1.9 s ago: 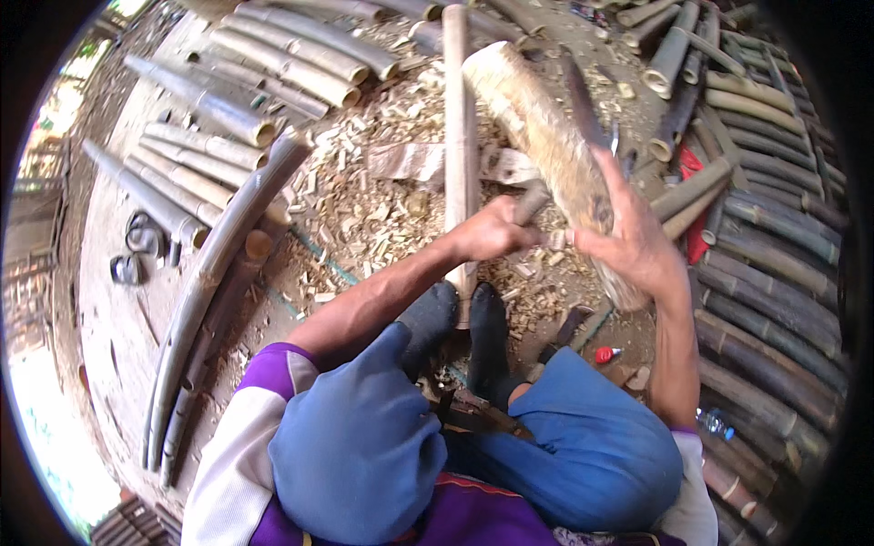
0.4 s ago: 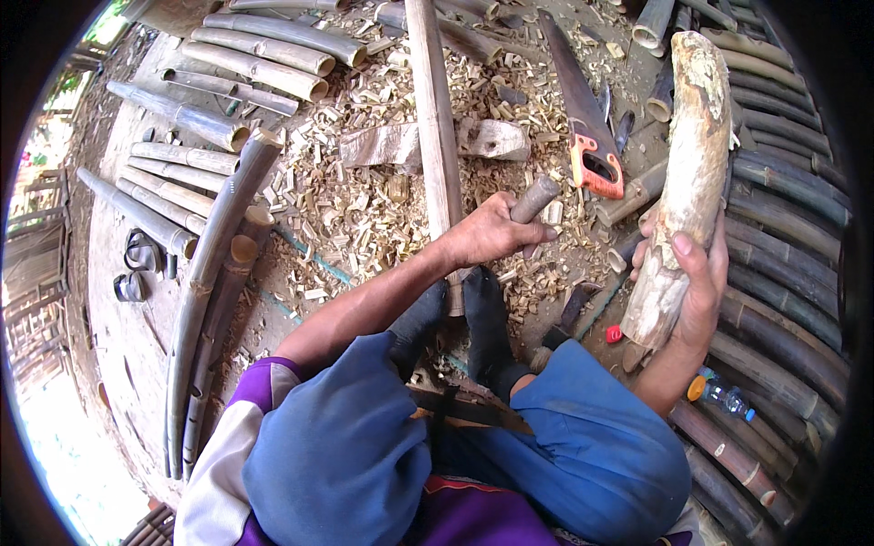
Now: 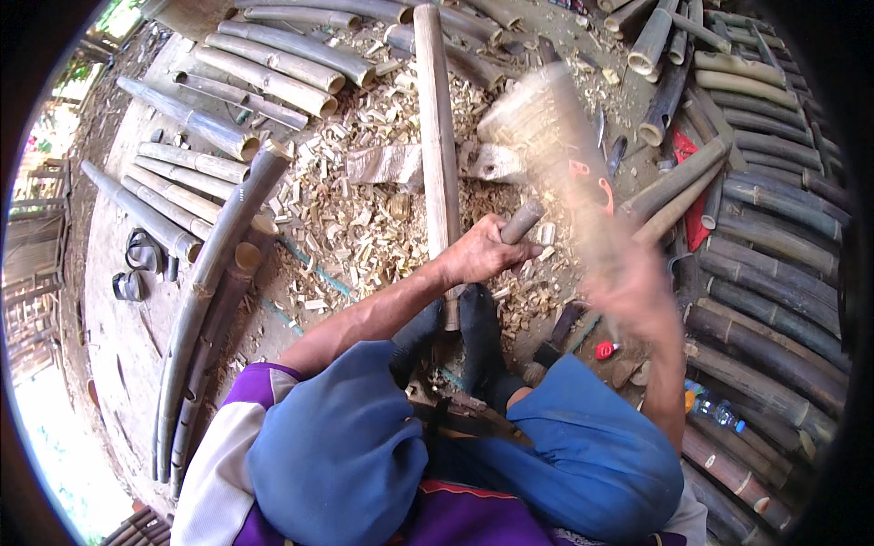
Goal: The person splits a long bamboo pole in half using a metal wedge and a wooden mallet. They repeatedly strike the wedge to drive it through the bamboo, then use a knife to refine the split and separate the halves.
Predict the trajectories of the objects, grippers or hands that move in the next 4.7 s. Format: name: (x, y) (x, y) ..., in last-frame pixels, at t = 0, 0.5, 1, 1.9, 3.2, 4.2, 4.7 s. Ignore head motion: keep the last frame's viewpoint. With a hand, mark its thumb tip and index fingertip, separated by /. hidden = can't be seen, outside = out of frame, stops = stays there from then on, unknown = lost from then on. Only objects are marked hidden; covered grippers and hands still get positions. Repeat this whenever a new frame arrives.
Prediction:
wooden log mallet: (567, 184) (556, 189) (598, 218) (683, 184) (508, 263) stops
metal chisel wedge: (504, 239) (496, 236) (486, 217) (503, 247) (360, 172) (330, 245) (330, 245)
long pale split bamboo pole: (438, 161) (438, 161) (438, 161) (438, 161) (438, 161) (434, 158) (430, 194)
left hand: (528, 253)/(518, 264) (530, 248)/(509, 262) (504, 211)/(490, 218) (535, 268)/(519, 272) (395, 146)/(391, 155) (382, 240)/(380, 234) (440, 250)/(456, 277)
right hand: (610, 266)/(628, 204) (601, 263)/(614, 203) (585, 265)/(596, 226) (634, 269)/(653, 217) (448, 322)/(465, 309) (436, 333)/(443, 329) (447, 388)/(449, 380)

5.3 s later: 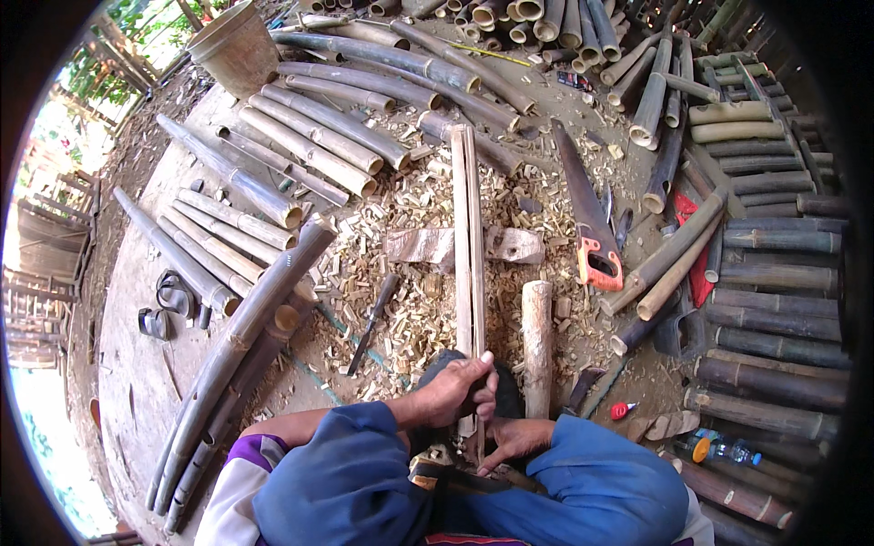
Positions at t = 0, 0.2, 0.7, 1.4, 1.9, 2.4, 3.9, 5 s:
wooden log mallet: (537, 347) (537, 347) (537, 347) (537, 347) (537, 347) (537, 347) (591, 324) (566, 300)
metal chisel wedge: (373, 324) (373, 324) (373, 324) (373, 324) (373, 324) (373, 324) (526, 307) (521, 340)
long pale split bamboo pole: (468, 280) (465, 281) (464, 278) (467, 270) (475, 276) (464, 251) (476, 232) (476, 232)
thin bamboo strip: (479, 293) (493, 278) (486, 279) (466, 202) hidden hidden hidden hidden
left hand: (490, 352)/(492, 385) (505, 386)/(506, 402) (480, 315)/(488, 333) (510, 342)/(513, 337) (331, 213)/(324, 210) (476, 317)/(458, 305) (563, 313)/(548, 322) (546, 356)/(526, 355)
right hand: (479, 474)/(469, 460) (488, 472)/(481, 458) (501, 473)/(495, 461) (523, 390)/(529, 372) (519, 358)/(532, 340) (516, 365)/(523, 354) (576, 361)/(588, 324) (596, 376)/(612, 317)

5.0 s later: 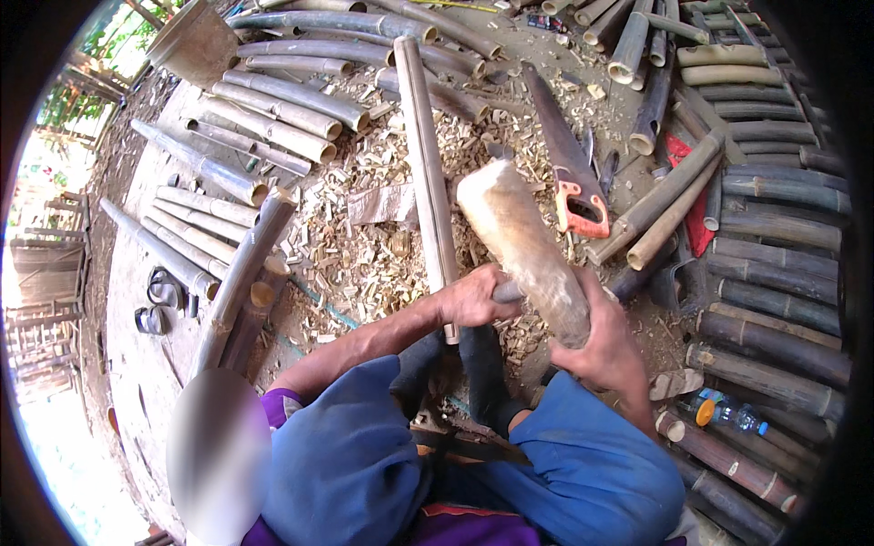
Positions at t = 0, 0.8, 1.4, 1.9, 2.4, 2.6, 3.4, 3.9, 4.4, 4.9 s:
wooden log mallet: (522, 248) (648, 207) (639, 246) (596, 232) (421, 263) (356, 219) (517, 229) (519, 310) stops
metal chisel wedge: (489, 296) (478, 368) (412, 243) (402, 276) (424, 303) (432, 318) (465, 380) (306, 286) (305, 314) (305, 314)
long pale split bamboo pole: (429, 188) (429, 188) (429, 188) (429, 188) (429, 188) (429, 188) (429, 188) (429, 188) (417, 188) (409, 241)
curved knife with wooden handle: (537, 356) (537, 356) (537, 356) (537, 356) (537, 356) (544, 353) (559, 345) (562, 343) (559, 347) (583, 338)
left hand: (516, 311)/(495, 313) (477, 378)/(489, 367) (446, 228)/(442, 239) (422, 247)/(433, 271) (442, 295)/(447, 277) (430, 309)/(441, 290) (474, 379)/(479, 374) (322, 282)/(306, 279) (445, 256)/(432, 254) (447, 315)/(416, 287)
right hand: (566, 332)/(582, 265) (618, 290)/(643, 236) (607, 320)/(634, 262) (574, 326)/(603, 246) (525, 304)/(484, 218) (499, 313)/(478, 218) (519, 300)/(532, 244) (540, 350)/(571, 335) (566, 349)/(581, 343) (575, 338)/(579, 329)

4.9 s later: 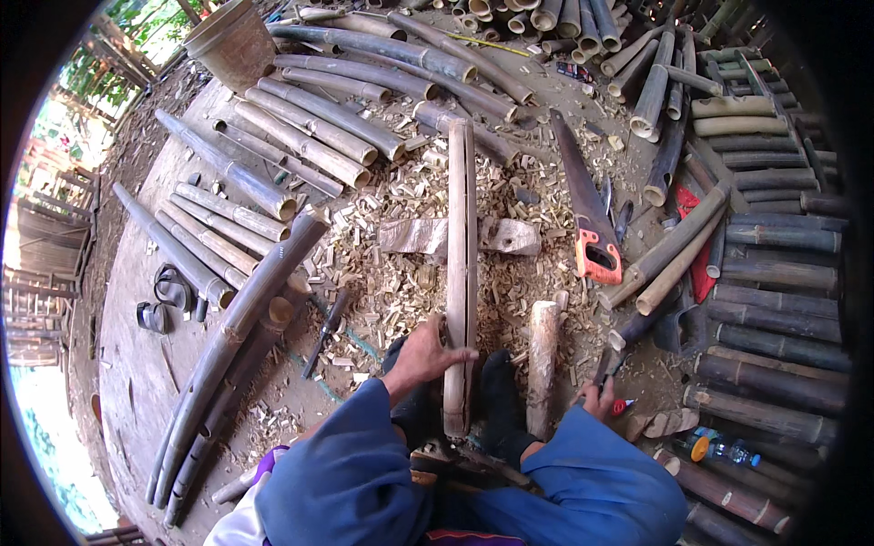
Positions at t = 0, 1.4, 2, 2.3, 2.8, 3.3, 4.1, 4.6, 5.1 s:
long pale split bamboo pole: (462, 277) (469, 268) (471, 266) (468, 259) (467, 252) (469, 258) (464, 265) stops
curved knife with wooden handle: (597, 385) (495, 337) (496, 289) (496, 279) (496, 226) (493, 186) (504, 329) (495, 340) (485, 333)
left hand: (475, 351)/(446, 321) (479, 314)/(463, 309) (477, 316)/(462, 309) (474, 317)/(462, 307) (479, 318)/(465, 305) (474, 319)/(460, 308) (482, 318)/(470, 302) (476, 318)/(465, 305) (478, 315)/(462, 306)
right hand: (590, 385)/(594, 377) (499, 309)/(483, 314) (498, 266)/(483, 273) (497, 251)/(481, 260) (500, 204)/(485, 214) (490, 165)/(481, 177) (498, 355)/(504, 305) (500, 364)/(497, 311) (478, 358)/(492, 306)

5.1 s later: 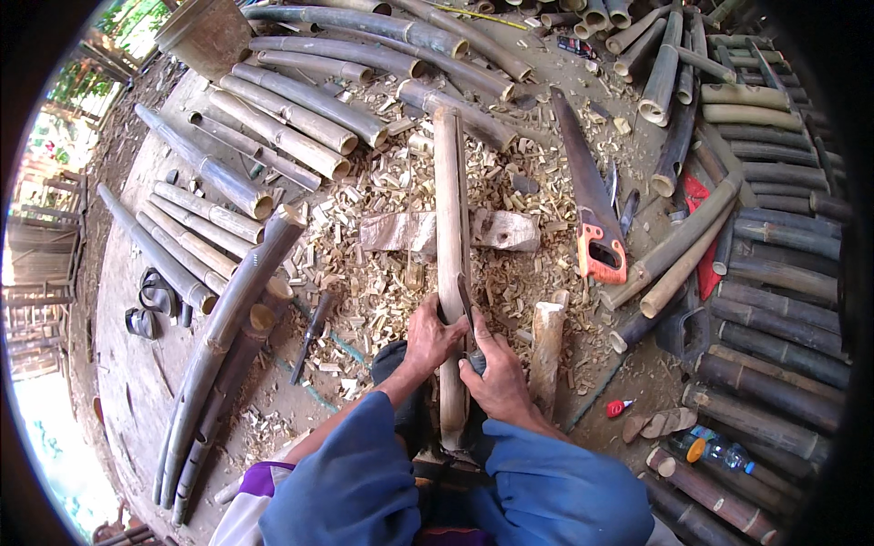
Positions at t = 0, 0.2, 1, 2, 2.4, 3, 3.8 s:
curved knife with wooden handle: (472, 341) (467, 296) (477, 343) (473, 312) (472, 237) (465, 203) (483, 174)
right hand: (466, 365)/(480, 309) (461, 311)/(477, 255) (472, 362)/(482, 313) (463, 327)/(477, 278) (455, 251)/(472, 213) (457, 201)/(466, 183) (468, 169)/(473, 149)

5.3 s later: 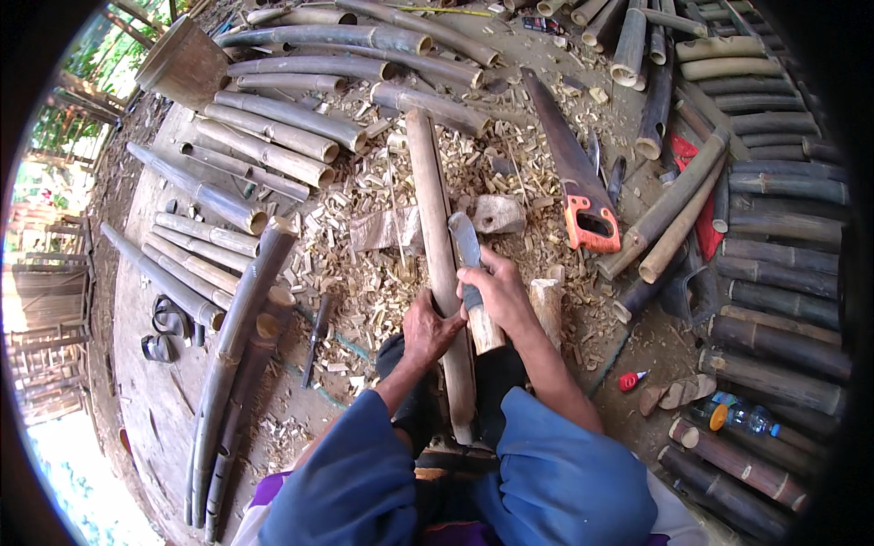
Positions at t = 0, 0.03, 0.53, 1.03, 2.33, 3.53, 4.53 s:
curved knife with wooden handle: (472, 283) (472, 287) (500, 213) (473, 277) (479, 242) (471, 317) (465, 277)
left hand: (465, 313)/(439, 306) (467, 314)/(438, 307) (471, 319)/(439, 312) (471, 315)/(438, 309) (461, 319)/(447, 298) (457, 318)/(451, 297) (464, 318)/(454, 294)
right hand: (463, 279)/(461, 274) (462, 280)/(460, 274) (493, 205)/(488, 198) (463, 269)/(459, 259) (466, 238)/(461, 212) (456, 311)/(463, 290) (456, 276)/(463, 245)

